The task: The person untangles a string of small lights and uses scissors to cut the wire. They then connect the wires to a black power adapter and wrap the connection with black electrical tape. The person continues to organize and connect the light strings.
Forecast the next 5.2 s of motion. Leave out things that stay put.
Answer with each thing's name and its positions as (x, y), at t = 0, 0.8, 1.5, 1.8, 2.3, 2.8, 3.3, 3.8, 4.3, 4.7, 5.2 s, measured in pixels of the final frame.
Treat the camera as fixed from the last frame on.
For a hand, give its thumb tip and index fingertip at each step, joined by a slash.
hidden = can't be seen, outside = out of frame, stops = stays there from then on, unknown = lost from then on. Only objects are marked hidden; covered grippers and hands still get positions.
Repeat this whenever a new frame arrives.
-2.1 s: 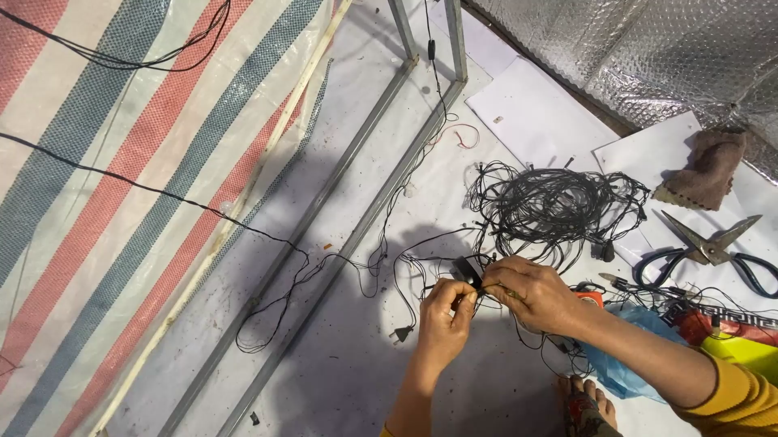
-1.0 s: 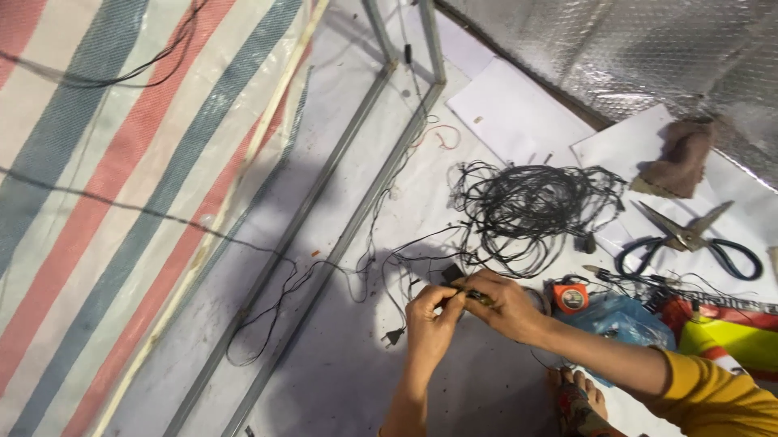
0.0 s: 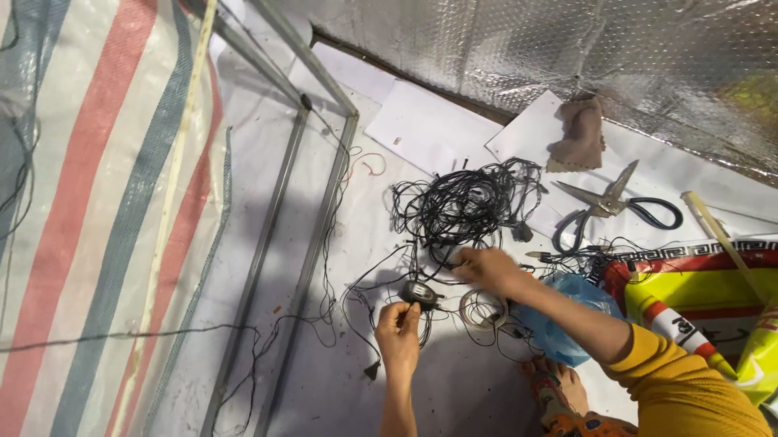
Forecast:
roll of black electrical tape: (421, 294) (429, 297) (440, 298) (446, 299) (443, 280) (435, 291) stops
large black-handled scissors: (607, 206) (607, 206) (597, 201) (599, 204) (606, 209) (673, 188) (510, 324) (485, 330) (481, 337) stops
yellow lighter: (457, 261) (519, 255) stops
brown cloth rag: (577, 135) (577, 135) (577, 135) (577, 135) (585, 135) (598, 156) stops
left hand: (417, 307)/(415, 311) (413, 301)/(411, 304) (412, 302)/(414, 310) (412, 301)/(418, 303) (438, 302)/(441, 300) (436, 303)/(434, 308) (416, 298)/(424, 299) (417, 303)/(418, 300) (420, 305)/(422, 302) stops
right hand: (457, 273)/(457, 261) (637, 222)/(652, 214) (576, 227)/(630, 215) (573, 231)/(618, 209) (592, 234)/(629, 222) (642, 198)/(676, 190) (531, 350)/(504, 322) (513, 363)/(496, 349) (500, 359)/(489, 353) (496, 363)/(486, 352) (493, 358)/(483, 351)

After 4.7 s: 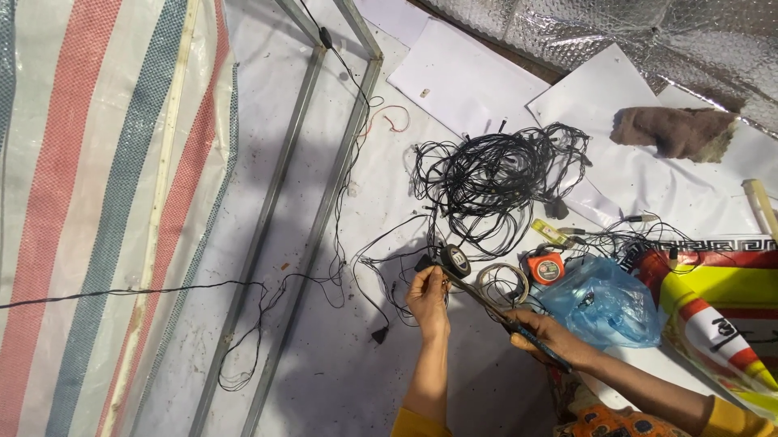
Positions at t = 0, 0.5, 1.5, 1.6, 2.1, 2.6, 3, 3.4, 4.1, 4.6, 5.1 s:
roll of black electrical tape: (456, 261) (457, 260) (454, 263) (454, 263) (455, 263) (458, 265) (458, 262) (460, 262) (457, 280) stops
large black-handled scissors: (501, 317) (501, 318) (498, 315) (498, 315) (498, 315) (498, 314) (499, 314) (501, 316) (554, 235) (604, 182) (570, 181)
left hand: (438, 271)/(437, 267) (440, 271)/(441, 271) (450, 273)/(450, 272) (450, 272)/(450, 273) (450, 273)/(452, 273) (450, 273)/(450, 272) (455, 276)/(455, 275) (457, 276)/(456, 276) (420, 268)/(422, 268) (422, 275)/(422, 266) (439, 277)/(432, 264)
right hand: (510, 340)/(499, 326) (508, 335)/(497, 325) (506, 325)/(492, 325) (506, 326)/(494, 326) (508, 324)/(492, 324) (508, 323)/(495, 328) (508, 321)/(495, 332) (516, 310)/(492, 327) (568, 259)/(567, 224) (600, 202)/(620, 189) (468, 259)/(459, 253)

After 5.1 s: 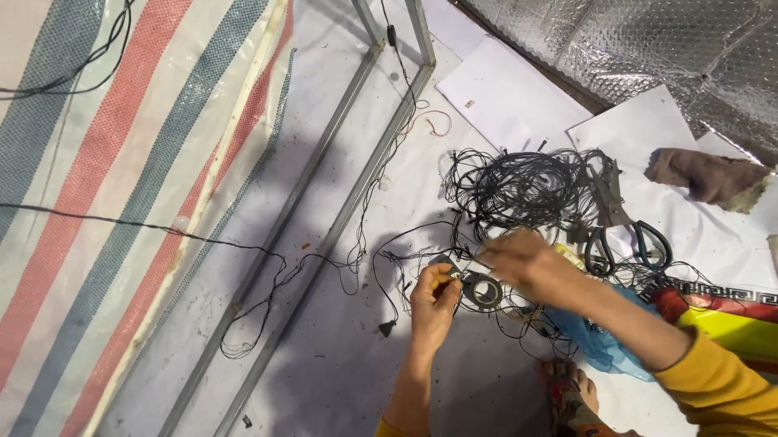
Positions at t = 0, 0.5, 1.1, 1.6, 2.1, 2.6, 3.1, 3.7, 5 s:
black power adapter with attached wires: (445, 266) (443, 264) (451, 267) (447, 264) (460, 251) (433, 268) (396, 254) (349, 257) (421, 91)
left hand: (458, 283)/(453, 269) (461, 282)/(463, 276) (453, 271)/(454, 262) (528, 301)/(504, 282) (532, 328)/(538, 321) (406, 260)/(355, 221) (203, 306)/(216, 300) (252, 337)/(250, 349) (402, 285)/(389, 266)
right hand: (492, 270)/(484, 263) (472, 279)/(478, 276) (473, 258)/(474, 261) (436, 166)/(445, 170) (500, 127)/(497, 129) (409, 230)/(401, 234) (397, 237)/(386, 203) (416, 246)/(421, 240) (426, 101)/(432, 67)

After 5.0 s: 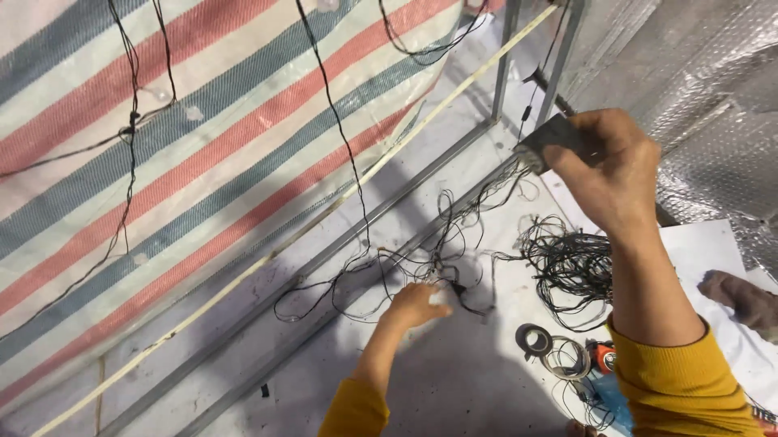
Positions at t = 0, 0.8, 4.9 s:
black power adapter with attached wires: (554, 143) (772, 120) (412, 240)
left hand: (446, 313)/(435, 296) (391, 301)/(386, 294) (247, 410)/(248, 419)
right hand: (556, 150)/(567, 130) outside/(776, 117) (421, 247)/(415, 225)

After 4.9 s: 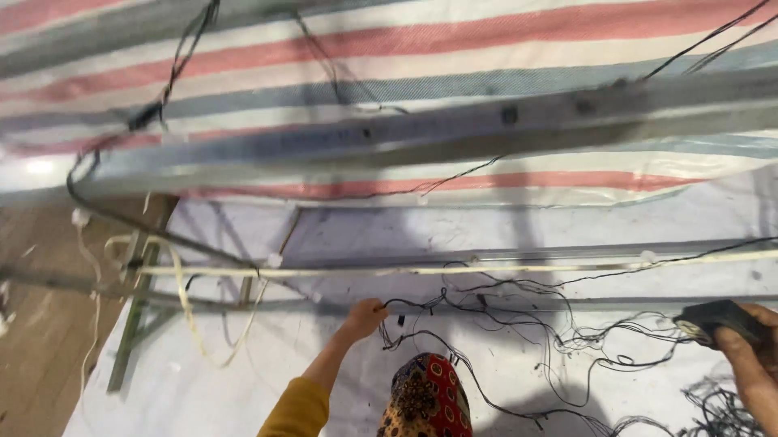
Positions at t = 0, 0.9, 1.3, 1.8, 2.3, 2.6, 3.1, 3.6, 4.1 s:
black power adapter with attached wires: (715, 323) (585, 282) (569, 336) (533, 319) (538, 306) (576, 327) outside outside outside
left hand: (386, 312)/(380, 318) (467, 333)/(459, 303) (540, 395)/(541, 369) (530, 373)/(539, 369) (537, 359)/(544, 356) (563, 378)/(570, 389) (526, 373)/(524, 371) (491, 355)/(493, 356) (443, 344)/(446, 351)
right hand: (725, 338)/(732, 314) (594, 288)/(595, 267) (581, 334)/(574, 313) (582, 359)/(602, 316) (561, 364)/(541, 354) (560, 364)/(540, 374) outside outside outside

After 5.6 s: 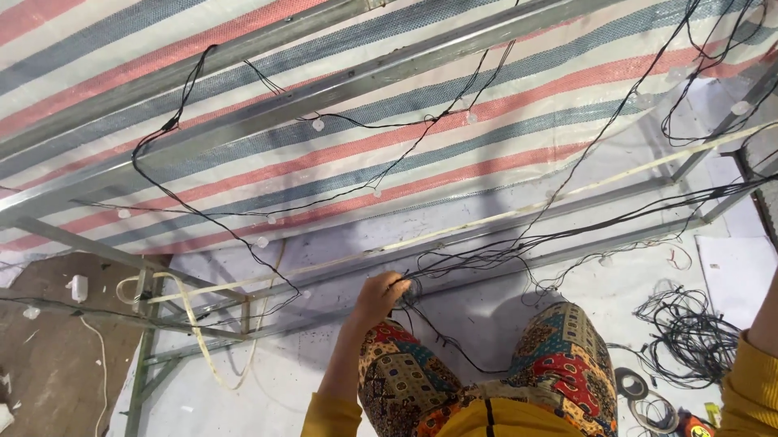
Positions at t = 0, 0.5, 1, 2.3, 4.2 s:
black power adapter with attached wires: hidden (615, 190) (472, 259) (617, 173) hidden
left hand: (407, 277)/(397, 293) (447, 278)/(433, 297) (466, 278)/(461, 291) (405, 304)/(401, 304) (383, 296)/(392, 305)

